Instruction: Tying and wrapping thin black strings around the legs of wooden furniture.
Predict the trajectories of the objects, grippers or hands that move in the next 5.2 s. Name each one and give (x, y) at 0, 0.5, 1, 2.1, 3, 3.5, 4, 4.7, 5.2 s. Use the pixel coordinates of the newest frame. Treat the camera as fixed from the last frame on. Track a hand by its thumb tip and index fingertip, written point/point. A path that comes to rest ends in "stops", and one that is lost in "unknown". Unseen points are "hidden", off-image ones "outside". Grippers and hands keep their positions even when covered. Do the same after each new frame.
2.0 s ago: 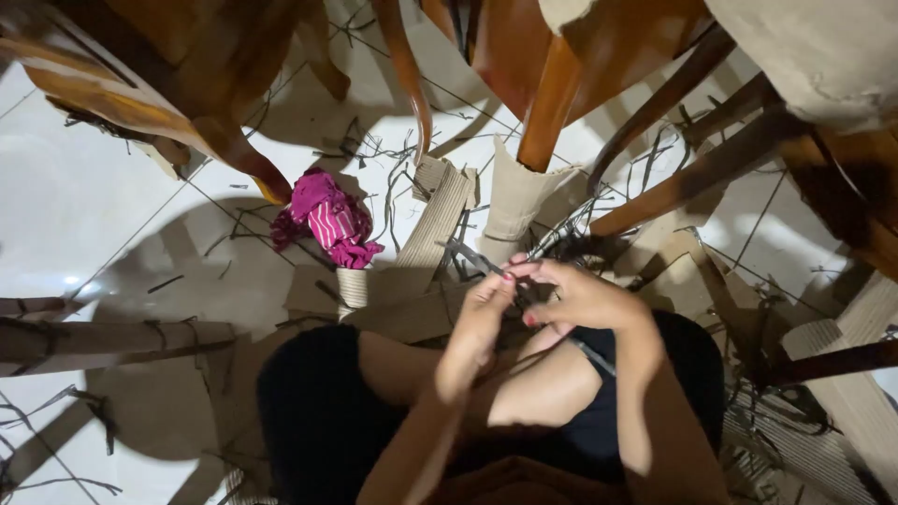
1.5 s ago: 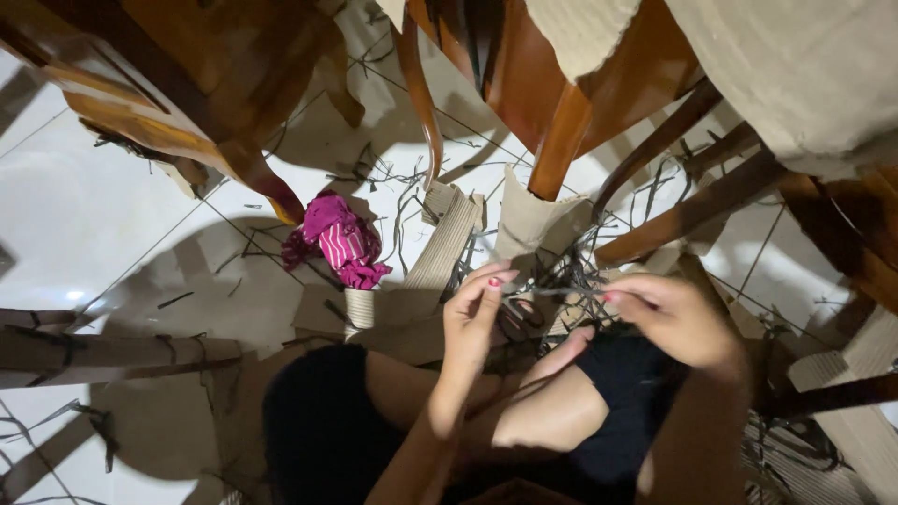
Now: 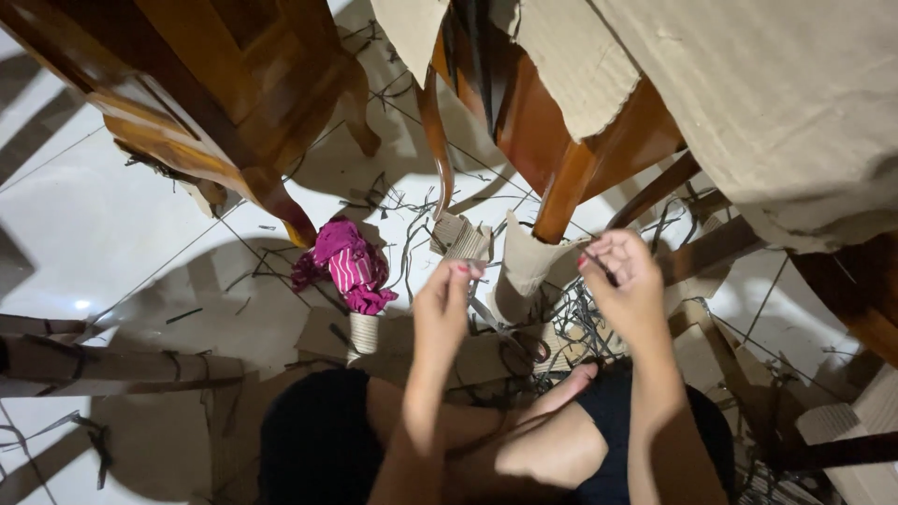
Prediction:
thin black string: (540, 267) (539, 281) (549, 299) (536, 296) (533, 249) (526, 257) (526, 276) (526, 272) (521, 259)
left hand: (465, 265)/(483, 274) (538, 303)/(549, 311) (528, 309)/(549, 303) (550, 275)/(562, 268) (535, 243)/(529, 228) (520, 272)/(523, 263) (489, 264)/(495, 265) (491, 323)/(476, 331) (508, 276)/(491, 249)
right hand: (587, 267)/(594, 244) (545, 254)/(563, 260) (560, 280)/(543, 274) (525, 318)/(538, 304) (545, 266)/(528, 268) (546, 269)/(540, 275) (550, 271)/(540, 274) (563, 246)/(566, 250) (574, 242)/(575, 242)

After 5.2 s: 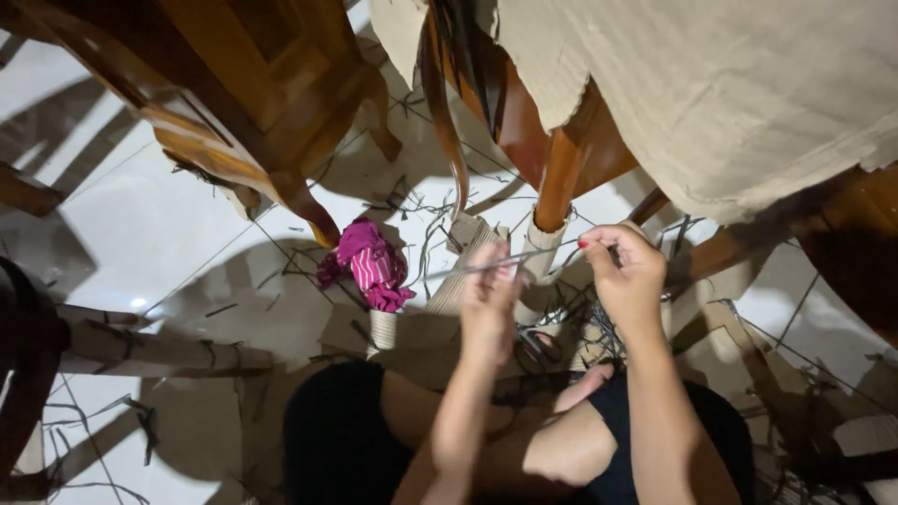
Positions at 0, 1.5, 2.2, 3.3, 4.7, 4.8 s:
thin black string: (530, 255) (547, 266) (535, 257) (553, 267) (541, 253) (541, 253)
left hand: (518, 271)/(502, 246) (552, 254)/(542, 250) (536, 254)/(544, 254) (548, 270)/(529, 233) (459, 352)/(465, 344) (484, 373)/(480, 369)
right hand: (584, 238)/(584, 238) (576, 280)/(571, 275) (553, 259)/(553, 251) (552, 261)/(541, 256) (561, 354)/(568, 347) (548, 355)/(552, 351)

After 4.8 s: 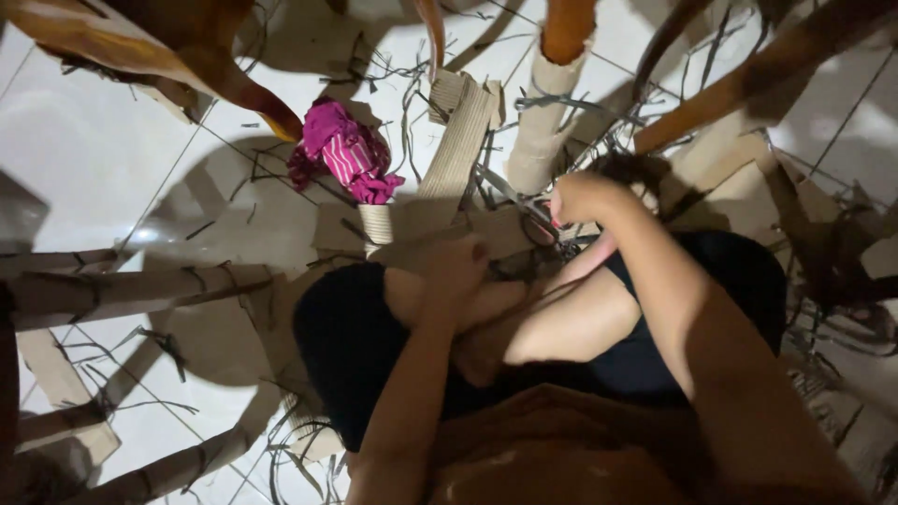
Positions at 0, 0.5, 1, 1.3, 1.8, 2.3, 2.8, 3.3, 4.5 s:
thin black string: hidden hidden hidden hidden (553, 195) (549, 184) (550, 190) (617, 124) (540, 125)
left hand: (490, 254)/(484, 251) (487, 247)/(485, 241) (484, 251)/(487, 243) (484, 253)/(487, 245) (500, 243)/(501, 230) (499, 200)/(519, 220) (506, 178)/(525, 201) (504, 180)/(516, 186) (451, 151)/(471, 140)
right hand: (557, 224)/(560, 219) (575, 212)/(585, 209) (586, 218)/(588, 214) (584, 222)/(583, 219) (580, 195)/(573, 194) (599, 167)/(596, 164) (575, 192)/(565, 181) (661, 122)/(666, 111) (575, 163)/(584, 140)

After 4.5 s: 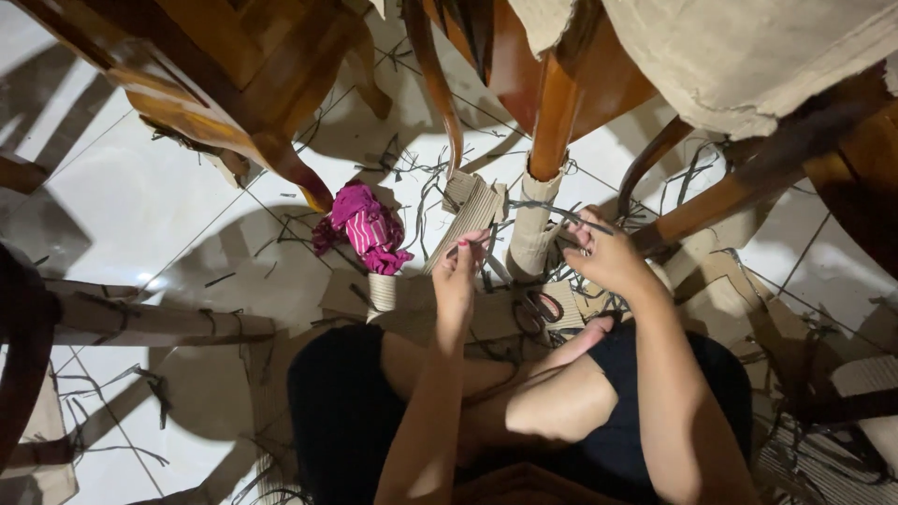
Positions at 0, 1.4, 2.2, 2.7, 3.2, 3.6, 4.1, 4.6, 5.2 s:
thin black string: (540, 224) (536, 268) (555, 253) (574, 243) (543, 261) (547, 253) (542, 255) (537, 264) (531, 243)
left hand: (463, 237)/(481, 230) (537, 294)/(555, 288) (543, 261)/(553, 252) (552, 246)/(553, 244) (537, 256)/(552, 256) (537, 254)/(546, 253) (538, 274)/(549, 275) (525, 278)/(539, 279) (490, 246)/(494, 249)
right hand: (569, 259)/(577, 241) (546, 270)/(546, 240) (559, 252)/(558, 264) (552, 263)/(551, 256) (548, 262)/(542, 256) (552, 256)/(548, 246) (541, 254)/(536, 244) (537, 257)/(545, 237) (579, 244)/(566, 246)

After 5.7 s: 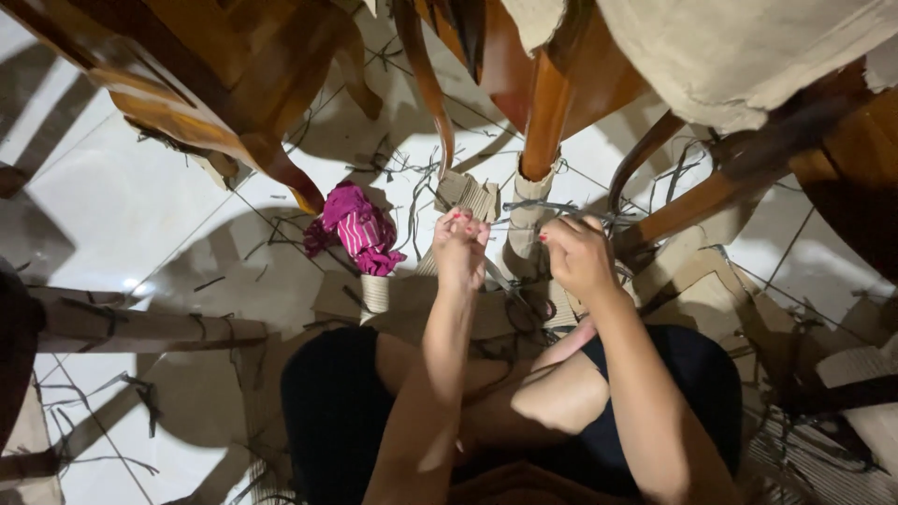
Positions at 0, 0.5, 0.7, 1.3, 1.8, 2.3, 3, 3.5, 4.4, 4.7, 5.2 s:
thin black string: (514, 227) (523, 235) stops
left hand: (461, 214)/(455, 210) (525, 244)/(515, 232) (525, 237)/(522, 232) (529, 233)/(523, 230) (528, 233)/(524, 227) (527, 238)/(520, 229) (525, 243)/(523, 238) (525, 244)/(518, 241) (521, 243)/(520, 242) (531, 237)/(522, 231) (531, 235)/(524, 228)
right hand: (550, 234)/(542, 241) (535, 239)/(541, 230) (542, 233)/(541, 230) (531, 255)/(532, 247) (528, 245)/(533, 236) (528, 245)/(527, 237) (527, 243)/(533, 229) (529, 236)/(535, 232) (527, 241)/(530, 245) (530, 240)/(531, 235) (531, 241)/(529, 228)

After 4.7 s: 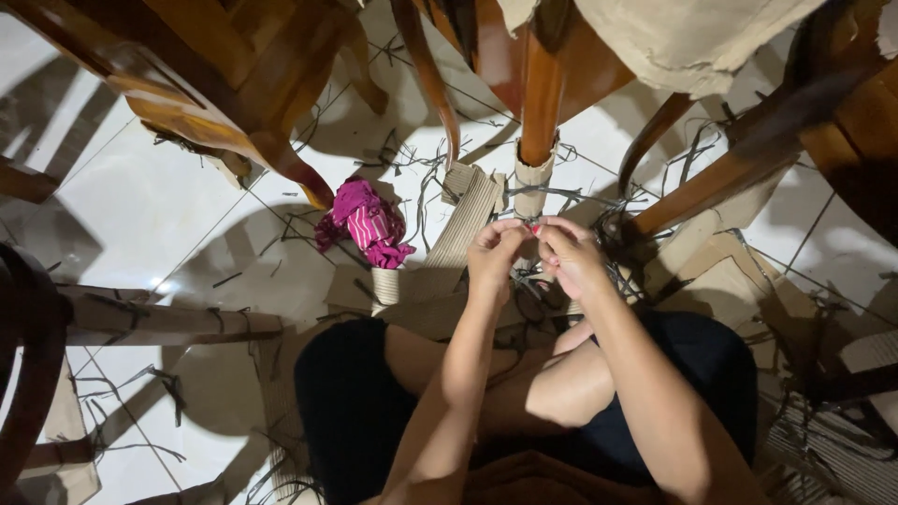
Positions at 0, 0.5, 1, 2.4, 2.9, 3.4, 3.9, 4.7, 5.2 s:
thin black string: hidden hidden hidden hidden (521, 291) (500, 255) (534, 257) (548, 271) (615, 195)
left hand: (534, 226)/(526, 220) (534, 224)/(527, 218) (510, 213)/(515, 213) (510, 382)/(510, 367) (539, 351)/(539, 346) (487, 247)/(490, 249) (476, 260)/(483, 259) (514, 267)/(517, 269) (495, 258)/(493, 249)
right hand: (534, 230)/(535, 225) (534, 230)/(532, 217) (557, 215)/(553, 207) (514, 316)/(513, 311) (513, 303)/(521, 299) (502, 272)/(499, 278) (575, 254)/(574, 255) (588, 280)/(585, 280) (642, 218)/(639, 207)

